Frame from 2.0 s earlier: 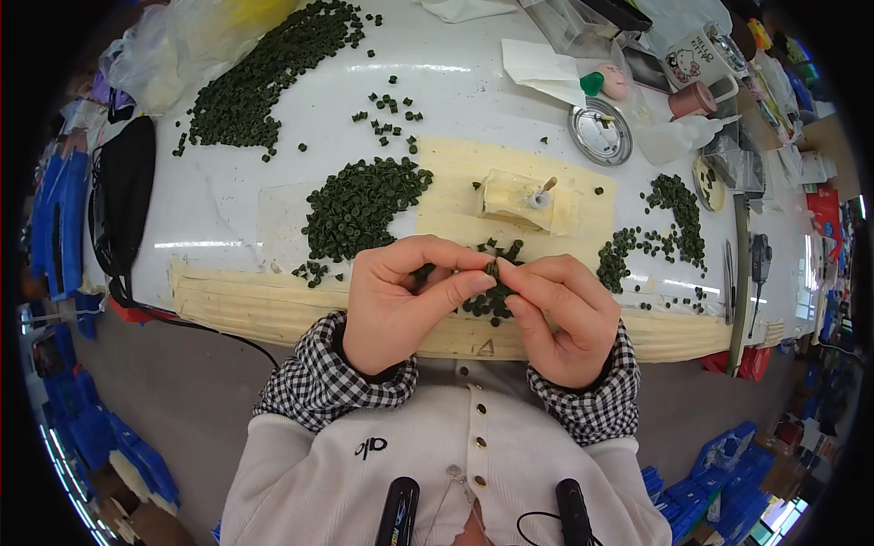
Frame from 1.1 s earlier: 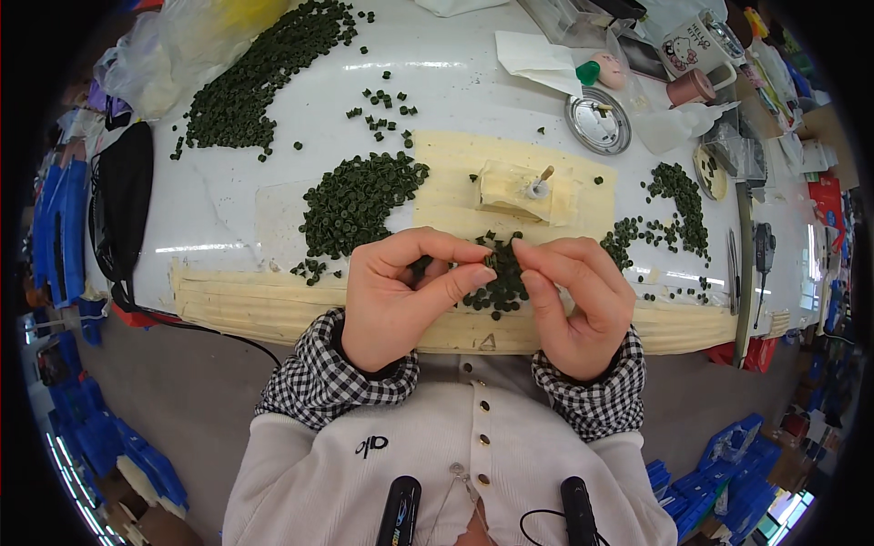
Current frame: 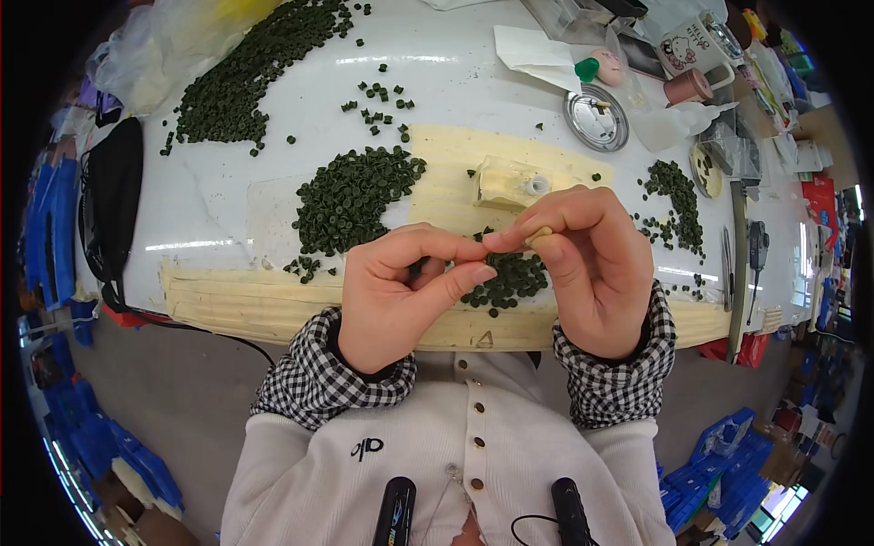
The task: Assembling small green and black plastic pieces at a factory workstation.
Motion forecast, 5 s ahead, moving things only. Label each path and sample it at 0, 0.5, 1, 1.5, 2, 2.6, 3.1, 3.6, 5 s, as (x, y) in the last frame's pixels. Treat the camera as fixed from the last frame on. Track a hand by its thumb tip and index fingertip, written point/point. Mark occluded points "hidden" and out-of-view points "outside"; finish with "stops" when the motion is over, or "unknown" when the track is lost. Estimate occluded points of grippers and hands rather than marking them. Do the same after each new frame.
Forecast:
needle applicator with tan handle: (538, 236) (537, 236) (548, 173) (537, 174) stops
left hand: (479, 279)/(479, 254) (479, 277)/(478, 253) (476, 286)/(477, 264) (448, 282)/(454, 263) (396, 230)/(429, 211) (413, 249)/(448, 223) (447, 242)/(484, 219) (470, 267)/(478, 245) (478, 278)/(485, 254)
right hand: (541, 237)/(534, 227) (539, 234)/(541, 225) (564, 177)/(575, 170) (568, 187)/(574, 175) (633, 235)/(640, 232) (616, 225)/(621, 226) (574, 265)/(584, 252) (521, 270)/(519, 247) (519, 289)/(511, 263)

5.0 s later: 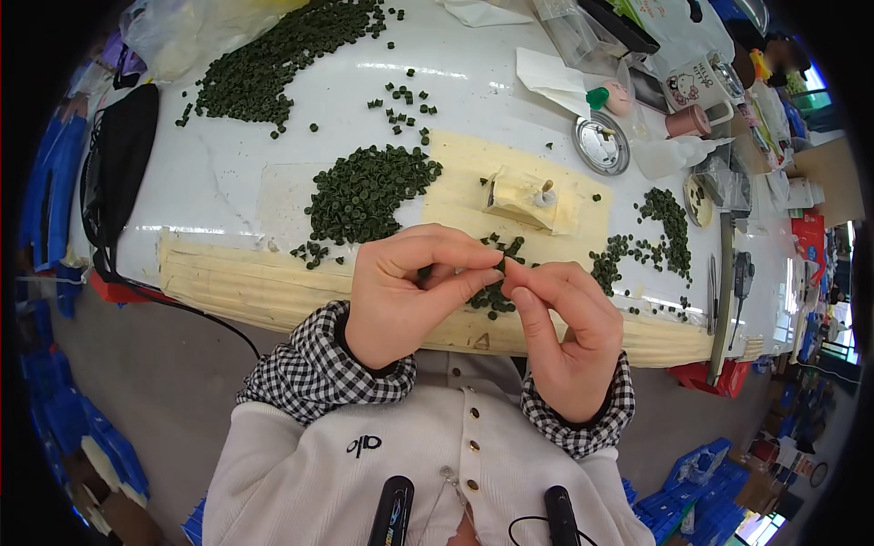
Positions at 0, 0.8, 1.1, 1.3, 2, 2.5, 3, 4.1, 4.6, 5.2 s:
needle applicator with tan handle: (546, 187) (546, 187) (546, 187) (546, 187) (546, 187) (546, 187) (546, 187) (550, 252) (559, 244) (551, 184)
right hand: (521, 292)/(517, 265) (517, 296)/(510, 261) (512, 299)/(505, 263) (513, 297)/(507, 261) (515, 286)/(524, 267) (518, 284)/(521, 269) (520, 283)/(526, 264) (555, 240)/(554, 231) (584, 232)/(575, 225) (579, 203)/(585, 180)

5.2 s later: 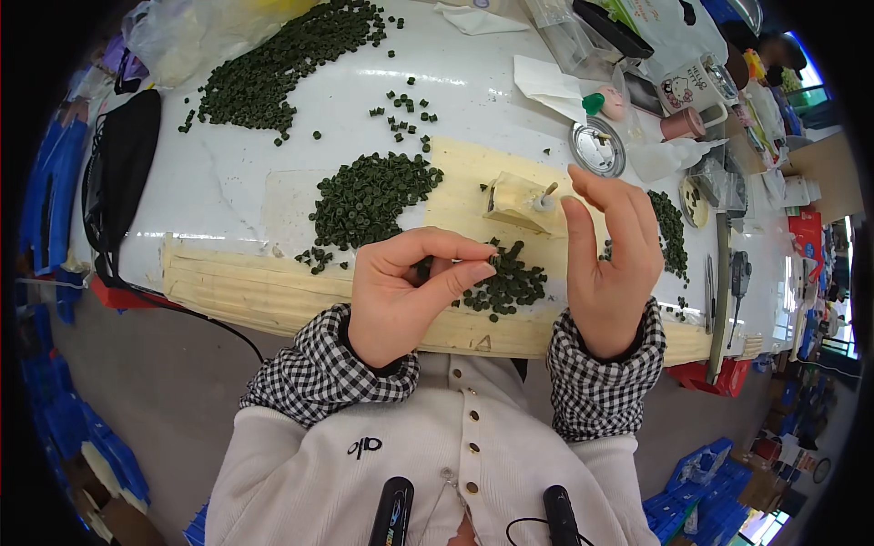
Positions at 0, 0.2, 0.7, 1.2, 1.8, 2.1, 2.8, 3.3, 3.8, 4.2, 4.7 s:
left hand: (480, 274)/(484, 255) (478, 271)/(482, 252) (480, 277)/(486, 258) (476, 280)/(481, 268) (475, 285)/(477, 268) (476, 286)/(480, 268) (480, 286)/(491, 268) (475, 285)/(480, 267) (469, 274)/(473, 262) (412, 217)/(440, 201) (428, 222)/(472, 215)
right hand: (574, 206)/(581, 184) (533, 280)/(527, 245) (517, 298)/(505, 263) (509, 299)/(501, 267) (514, 303)/(503, 267) (511, 302)/(502, 267) (520, 307)/(508, 271) (577, 273)/(587, 250) (596, 262)/(601, 256) stops

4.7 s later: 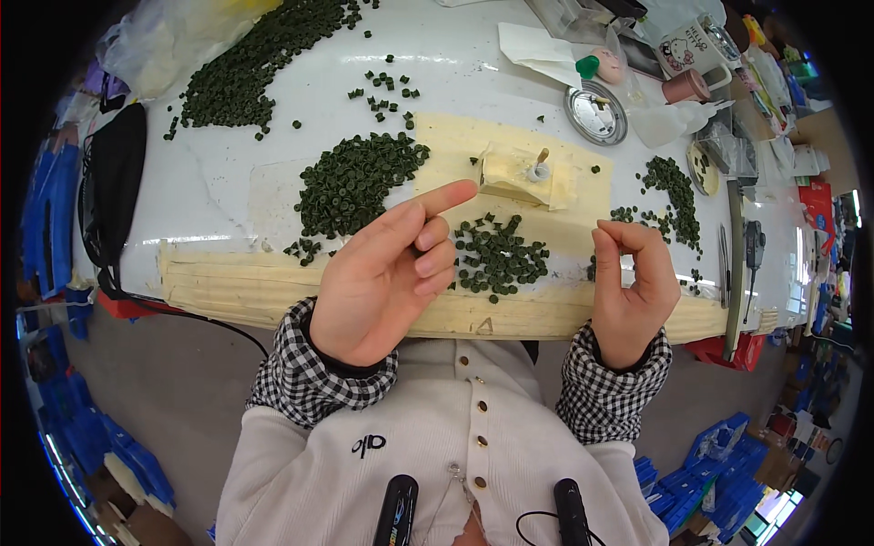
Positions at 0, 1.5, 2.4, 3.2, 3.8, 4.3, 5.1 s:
needle applicator with tan handle: (542, 156) (542, 156) (542, 156) (542, 156) (542, 156) (542, 156) (594, 198)
small dark green plastic piece: hidden (490, 255) (485, 242) (488, 244) (487, 253) (484, 240) (484, 238)
left hand: (415, 201)/(464, 191) (479, 267)/(483, 242) (472, 252)/(481, 231) (472, 257)/(476, 233) (470, 264)/(477, 244) (472, 255)/(474, 232) (466, 254)/(468, 235)
right hand: (602, 236)/(610, 229) (504, 263)/(506, 242) (501, 276)/(498, 239) (502, 281)/(497, 241) (505, 283)/(498, 248) (521, 265)/(517, 227) (586, 192)/(607, 179)

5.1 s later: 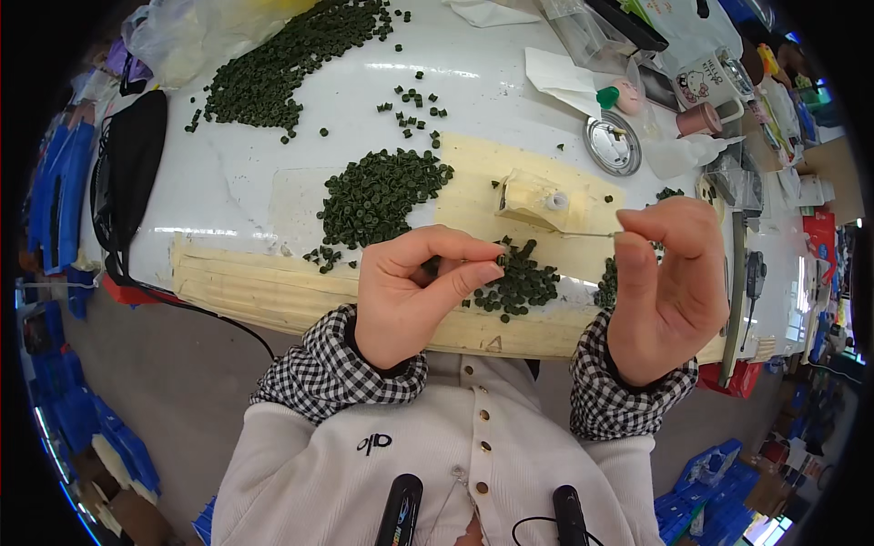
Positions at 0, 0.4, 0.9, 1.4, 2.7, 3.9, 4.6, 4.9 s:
needle applicator with tan handle: (609, 235) (540, 257) (532, 258) (584, 192) (561, 188) stops
right hand: (601, 227)/(622, 216) (550, 264)/(560, 243) (527, 259)/(545, 248) (588, 186)/(606, 189) (517, 304)/(512, 265) (522, 303)/(520, 267) (522, 304)/(520, 267) (620, 270)/(626, 252)

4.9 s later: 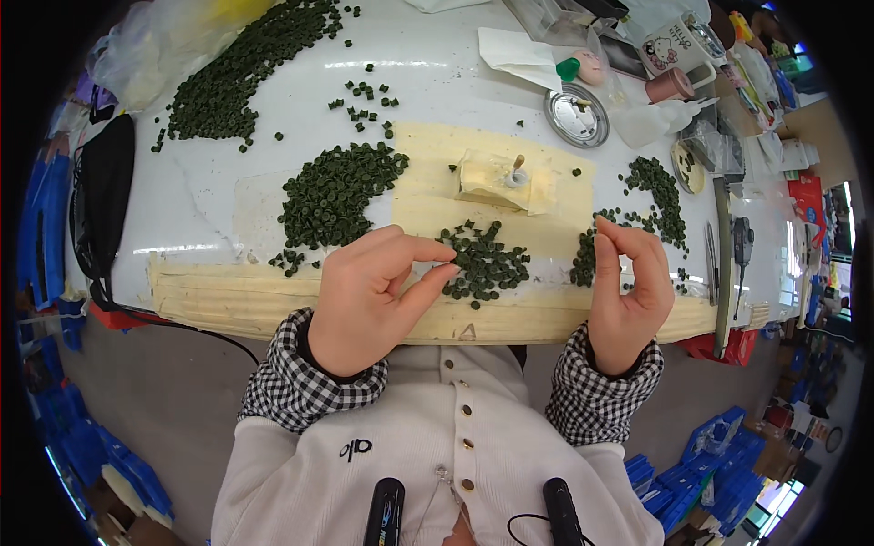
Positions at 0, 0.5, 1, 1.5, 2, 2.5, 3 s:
small dark green plastic piece: hidden hidden hidden hidden (460, 264) (461, 262) (443, 254)
left hand: (442, 275)/(444, 255) (357, 226)/(381, 183) (390, 234)/(439, 219) (421, 241)/(451, 226) (437, 264)/(460, 251) (439, 263)/(459, 254) (423, 254)/(446, 241)
right hand: (594, 244)/(599, 225) (591, 236)/(596, 232) (548, 260)/(549, 252) (531, 272)/(517, 255) (526, 278)/(511, 257) (524, 290)/(531, 269) (596, 259)/(602, 246)

